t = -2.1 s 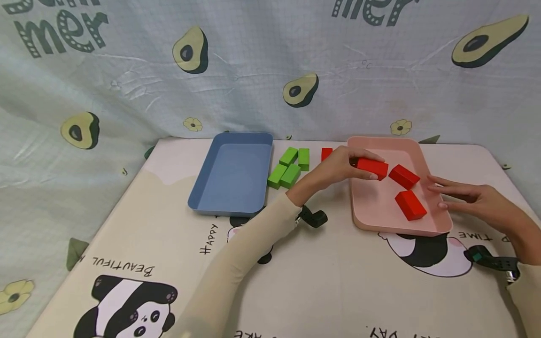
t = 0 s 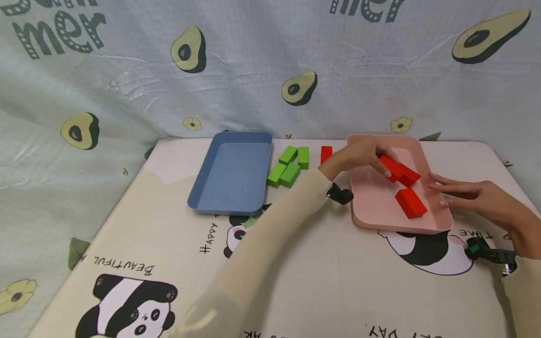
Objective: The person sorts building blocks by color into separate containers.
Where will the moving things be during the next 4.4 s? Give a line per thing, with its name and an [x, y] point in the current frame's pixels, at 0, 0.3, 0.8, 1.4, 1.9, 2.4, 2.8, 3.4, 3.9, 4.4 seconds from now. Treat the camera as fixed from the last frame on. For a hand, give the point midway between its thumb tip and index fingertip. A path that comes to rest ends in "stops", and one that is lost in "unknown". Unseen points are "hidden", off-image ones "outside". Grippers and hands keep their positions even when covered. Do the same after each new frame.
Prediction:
red block: [391, 168] [392, 169] [389, 169] [392, 176] [395, 178] stops
left hand: [392, 168] [391, 169] [388, 170] [391, 176] [394, 178] [392, 171] [365, 159] [335, 151] [328, 149] [337, 158]

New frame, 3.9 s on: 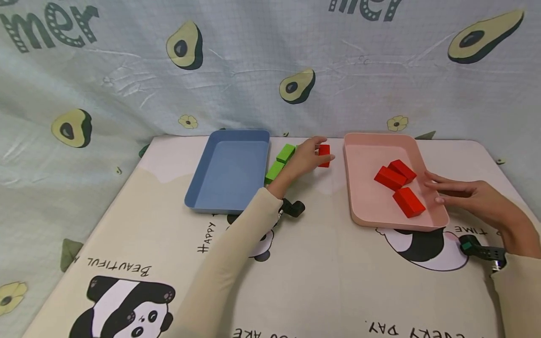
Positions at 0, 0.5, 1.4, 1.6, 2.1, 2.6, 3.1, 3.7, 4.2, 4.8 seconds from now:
red block: [324, 155] [334, 158] [332, 162] [332, 163] [332, 170] [330, 171] [336, 165] [337, 163] [342, 164] [353, 167]
left hand: [326, 148] [334, 157] [329, 163] [330, 164] [333, 170] [332, 170] [334, 167] [334, 165] [340, 165] [352, 169]

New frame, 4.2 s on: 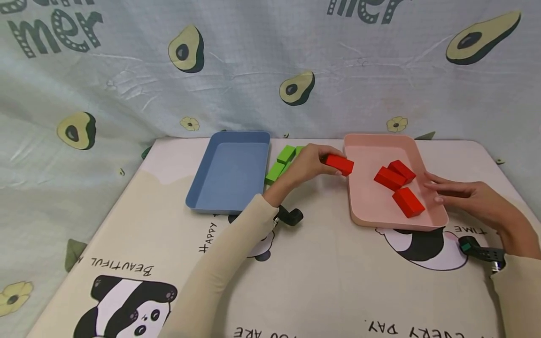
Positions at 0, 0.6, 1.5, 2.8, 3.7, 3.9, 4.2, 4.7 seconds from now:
red block: [340, 164] [351, 167] [364, 170] [375, 178] [379, 179] [380, 180] [382, 182] [385, 185]
left hand: [339, 166] [351, 169] [365, 171] [376, 180] [378, 181] [378, 182] [380, 184] [383, 186]

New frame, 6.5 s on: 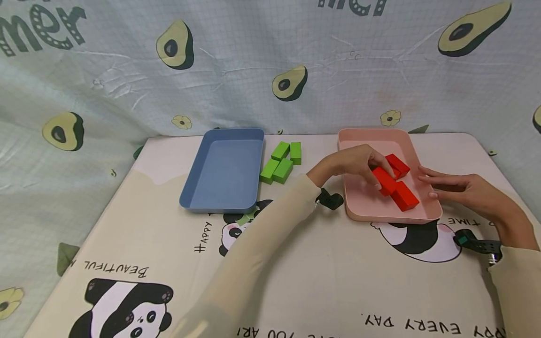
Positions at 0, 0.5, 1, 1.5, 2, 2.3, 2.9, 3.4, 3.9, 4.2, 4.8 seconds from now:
red block: [385, 181] [383, 182] [381, 184] [382, 184] [382, 184] [383, 183] [380, 184] [373, 188] stops
left hand: [384, 182] [382, 184] [381, 185] [381, 185] [380, 186] [382, 187] [381, 188] [375, 181] [335, 165] [293, 163] [248, 172]

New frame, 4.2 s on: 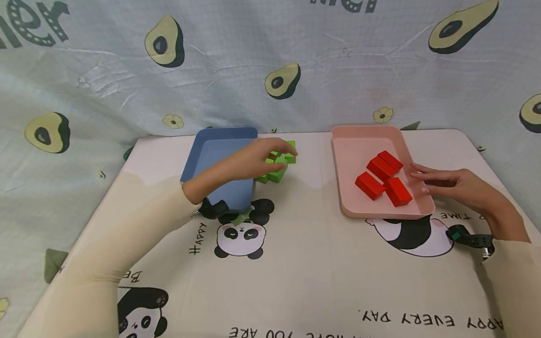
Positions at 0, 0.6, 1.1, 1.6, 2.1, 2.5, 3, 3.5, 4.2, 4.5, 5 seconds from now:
green block: [276, 174] [276, 174] [276, 174] [276, 174] [276, 174] [276, 174] [276, 174] [276, 174] [280, 175] [280, 180] [280, 186]
left hand: [288, 161] [243, 172] [223, 175] [207, 174] [191, 170] [184, 173] [176, 170] [177, 170] [184, 177] stops
right hand: [412, 183] [411, 182] [409, 178] [381, 176] [341, 156] [311, 160] [292, 160] [281, 161] [279, 172] [280, 180] [276, 187]

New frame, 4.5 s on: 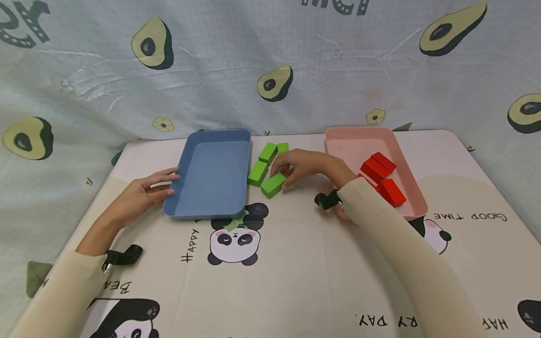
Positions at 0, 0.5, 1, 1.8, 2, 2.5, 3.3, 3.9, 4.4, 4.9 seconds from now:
green block: [274, 184] [274, 190] [272, 192] [268, 186] [269, 188] [267, 186] [253, 183] [242, 185] [229, 186] [222, 184]
right hand: [274, 183] [270, 190] [270, 190] [264, 188] [264, 189] [262, 188] [250, 185] [239, 187] [226, 187] [218, 186]

